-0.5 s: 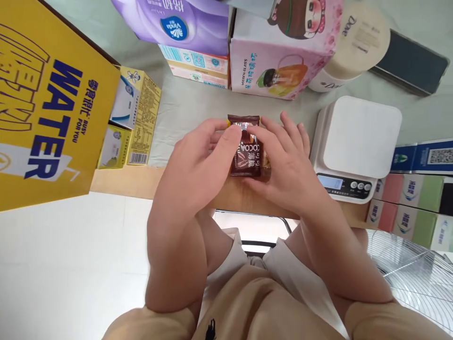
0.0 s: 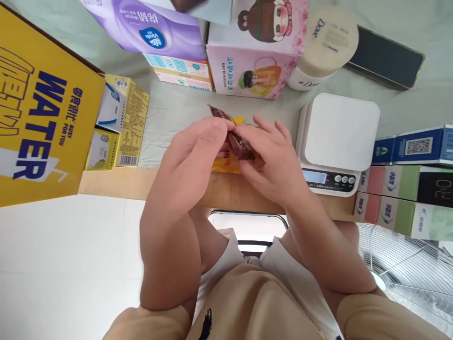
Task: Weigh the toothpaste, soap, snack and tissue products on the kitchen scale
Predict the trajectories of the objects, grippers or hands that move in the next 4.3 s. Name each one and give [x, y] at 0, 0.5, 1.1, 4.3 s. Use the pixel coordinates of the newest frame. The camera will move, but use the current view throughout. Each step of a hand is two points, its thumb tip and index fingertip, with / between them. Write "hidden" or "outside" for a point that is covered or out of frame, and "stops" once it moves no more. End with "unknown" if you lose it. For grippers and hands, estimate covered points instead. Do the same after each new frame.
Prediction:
brown cocoa snack packet: [234, 135] [332, 122] [345, 138] hidden
left hand: [221, 117]/[236, 129] [342, 120]/[340, 113] [395, 86]/[390, 99] [192, 129]/[256, 98]
right hand: [244, 158]/[226, 133] [358, 150]/[334, 115] [351, 178]/[367, 128] unknown

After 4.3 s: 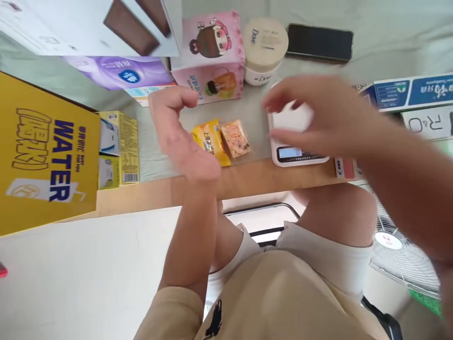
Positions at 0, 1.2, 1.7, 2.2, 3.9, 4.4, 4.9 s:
clear-wrapped pastry snack: [236, 139] [308, 99] [315, 97] [315, 97] hidden [357, 83] [357, 83]
yellow soap packet: [210, 142] [210, 142] [210, 142] [210, 142] [210, 142] [210, 142] [223, 124]
left hand: [148, 128]/[195, 99] [308, 120]/[314, 104] [286, 124]/[297, 94] [283, 122]/[297, 97] [275, 107]/[280, 109] unknown

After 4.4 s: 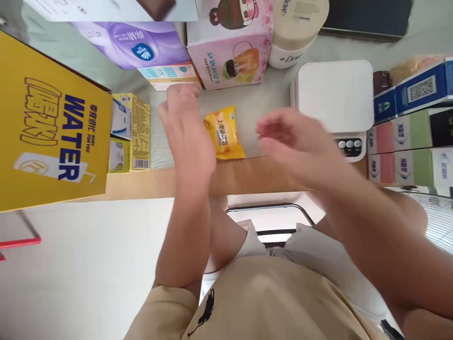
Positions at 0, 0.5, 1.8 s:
yellow soap packet: [224, 133] [247, 107] [382, 77]
right hand: [258, 134]/[258, 121] [257, 123]/[262, 95] [347, 159]/[386, 130]

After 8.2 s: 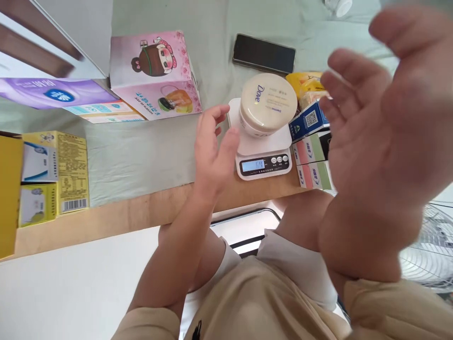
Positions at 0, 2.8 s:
left hand: [238, 127]/[232, 111] [258, 116]/[265, 121]
right hand: [368, 60]/[361, 6] [337, 194]/[354, 160]

